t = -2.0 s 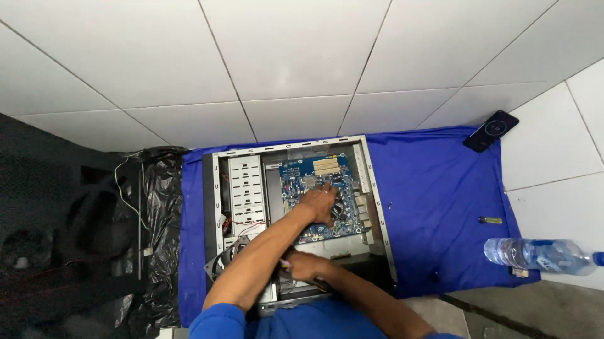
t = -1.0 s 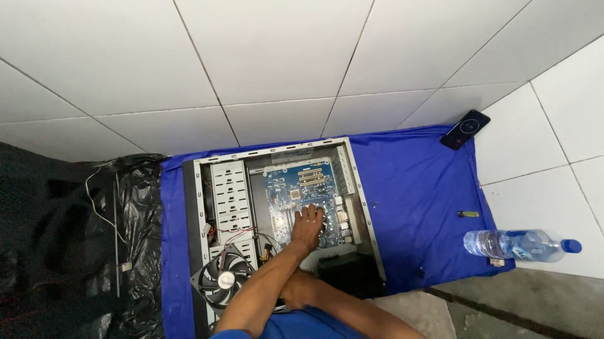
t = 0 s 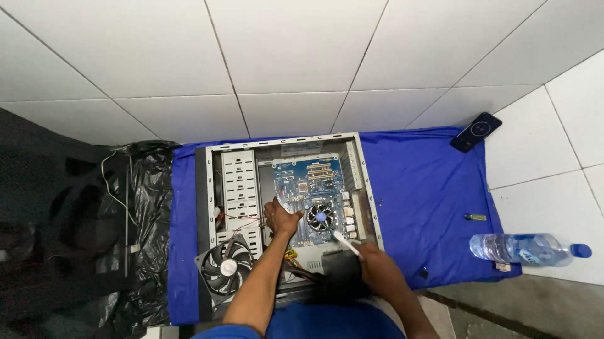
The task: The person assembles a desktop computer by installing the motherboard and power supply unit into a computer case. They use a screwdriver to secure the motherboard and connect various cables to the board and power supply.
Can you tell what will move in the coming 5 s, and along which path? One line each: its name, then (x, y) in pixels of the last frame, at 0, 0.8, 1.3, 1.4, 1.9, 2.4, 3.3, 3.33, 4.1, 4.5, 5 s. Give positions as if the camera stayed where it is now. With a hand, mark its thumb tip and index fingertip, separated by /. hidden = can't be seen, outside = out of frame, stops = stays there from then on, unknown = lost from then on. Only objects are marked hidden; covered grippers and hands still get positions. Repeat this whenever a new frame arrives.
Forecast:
white and pink toothbrush: (348, 245) (329, 197) (328, 210) (329, 214) (412, 234) (386, 239) (384, 234) (384, 234) hidden hidden hidden
screwdriver with stars-and-stripes handle: hidden hidden hidden hidden hidden hidden hidden hidden (375, 232) (359, 238) (353, 241)
left hand: (302, 211)/(274, 198) (304, 212)/(276, 198) (305, 209)/(276, 198) (305, 209)/(276, 198) (298, 209)/(269, 198) (228, 254)/(223, 241) (349, 270)/(343, 256) (350, 268)/(344, 255) (294, 232)/(283, 216) (290, 229)/(279, 218) (293, 234)/(281, 222)
right hand: (364, 258)/(352, 243) (340, 215)/(339, 207) (342, 223)/(342, 213) (341, 232)/(341, 217) (411, 246)/(413, 235) (389, 241)/(397, 230) (386, 270)/(379, 261) (388, 268)/(379, 260) (381, 244)/(377, 227) (361, 249)/(357, 234) (356, 251)/(353, 237)

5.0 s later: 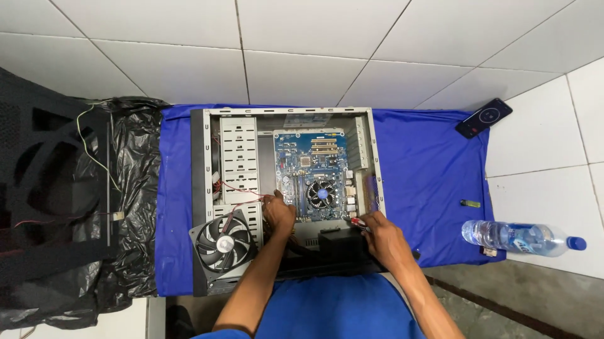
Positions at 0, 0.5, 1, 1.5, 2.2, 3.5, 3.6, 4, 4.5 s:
screwdriver with stars-and-stripes handle: (360, 224) (359, 223) (358, 223) (354, 218) (351, 213) (350, 210) (351, 211) (351, 212) hidden
right hand: (363, 234)/(360, 220) (363, 235)/(361, 220) (362, 235)/(359, 221) (355, 222)/(359, 217) (356, 215)/(357, 216) (361, 218)/(356, 211) (354, 220)/(360, 214) (352, 219)/(357, 216) (345, 218)/(348, 215)

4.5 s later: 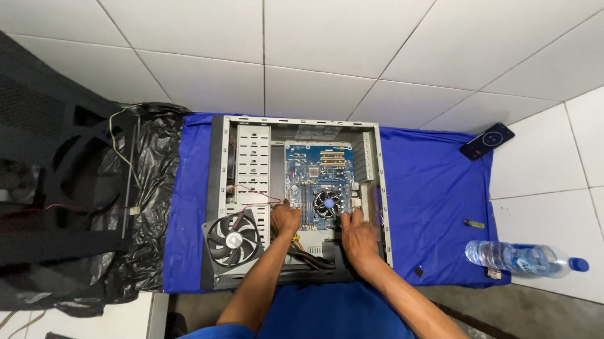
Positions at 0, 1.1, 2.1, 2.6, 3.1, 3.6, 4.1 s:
screwdriver with stars-and-stripes handle: hidden hidden hidden (353, 188) (318, 145) stops
left hand: (296, 215)/(290, 206) (296, 213)/(285, 202) (297, 213)/(285, 204) (294, 214)/(285, 205) (295, 195)/(286, 185) stops
right hand: (348, 225)/(351, 223) (352, 231)/(356, 225) (356, 237)/(353, 216) (364, 189)/(362, 185) (320, 151)/(321, 144) stops

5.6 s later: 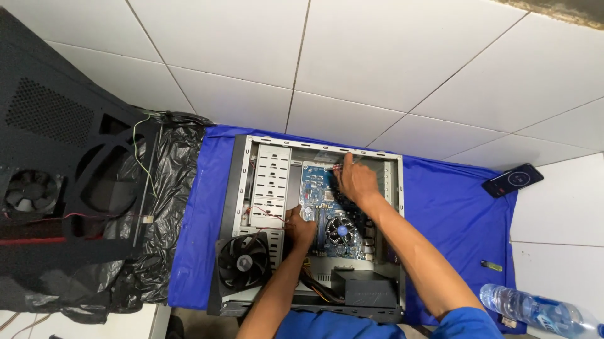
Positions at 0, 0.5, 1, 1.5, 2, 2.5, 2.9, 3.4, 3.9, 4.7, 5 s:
left hand: (309, 224)/(301, 207) (309, 224)/(301, 206) (308, 222)/(297, 205) (309, 221)/(299, 205) (311, 223)/(299, 205) (314, 222)/(300, 206) (314, 223)/(300, 206) (314, 221)/(300, 205) (312, 223)/(301, 206) (338, 173)/(340, 160) (338, 172)/(341, 158)
right hand: (335, 175)/(347, 169) (340, 179)/(348, 171) (347, 176)/(346, 169) (340, 181)/(346, 164) (339, 174)/(343, 169) (336, 175)/(349, 175) (333, 171)/(350, 166) (342, 188)/(351, 167) (331, 173)/(342, 164) (343, 164)/(344, 159) (341, 161)/(347, 159)

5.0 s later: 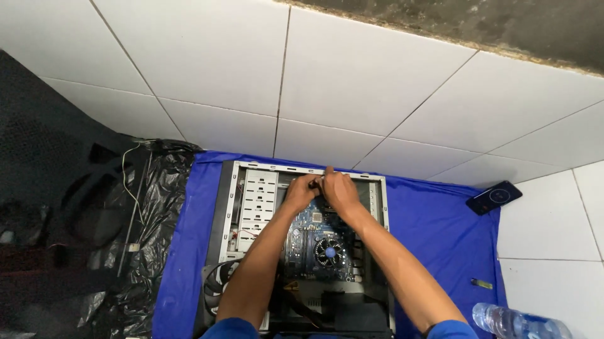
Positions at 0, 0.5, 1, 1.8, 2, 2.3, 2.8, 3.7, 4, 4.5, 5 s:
black case fan with red wire: (217, 282) (217, 282) (217, 282) (217, 282) (217, 282) (217, 282) (217, 282) (239, 309) (236, 290) (244, 288) (267, 294)
screwdriver with stars-and-stripes handle: (318, 184) (318, 183) (320, 186) (319, 185) (321, 182) (320, 180) (320, 183) (448, 291) (437, 290) (397, 288) (394, 293)
left hand: (322, 193)/(325, 180) (322, 196)/(324, 186) (323, 196)/(327, 185) (318, 193)/(324, 186) (318, 191)/(325, 187) (316, 193)/(323, 189) (315, 191)/(324, 189) (289, 274)/(279, 252) (229, 300)/(189, 289) (244, 294)/(209, 293) (261, 311)/(238, 299)
right hand: (325, 183)/(331, 181) (324, 186)/(326, 176) (327, 182)/(333, 177) (323, 184)/(330, 179) (321, 185)/(330, 174) (318, 184)/(330, 174) (318, 184)/(330, 178) (422, 306)/(429, 292) (430, 292)/(434, 311) (395, 300)/(403, 295) (394, 305)/(402, 295)

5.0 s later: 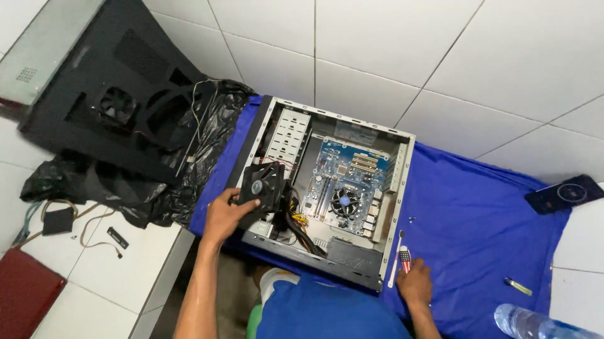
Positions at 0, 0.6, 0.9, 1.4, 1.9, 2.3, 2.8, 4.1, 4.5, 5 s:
black case fan with red wire: (262, 187) (293, 198) (352, 258) (306, 218) (333, 223) (351, 217) (358, 198) (335, 215) (380, 212) (380, 213)
screwdriver with stars-and-stripes handle: (406, 261) (406, 257) (406, 255) (406, 251) (406, 251) (406, 251) (406, 251) (406, 251) (406, 251) (421, 248)
left hand: (257, 203)/(244, 195) (290, 202)/(302, 185) (324, 242)/(345, 221) (300, 214)/(326, 203) (313, 231)/(325, 238) (335, 206)/(348, 246) (347, 179)/(361, 189) (340, 198)/(338, 200) (383, 196)/(378, 200) (391, 203)/(385, 204)
right hand: (401, 270)/(413, 263) (403, 239)/(421, 228) (404, 216)/(390, 197) (341, 239)/(337, 235) (352, 231)/(352, 203) (372, 211)/(381, 218) (380, 211)/(384, 203) (355, 227)/(355, 210) (381, 250)/(381, 235) (408, 266)/(406, 255)

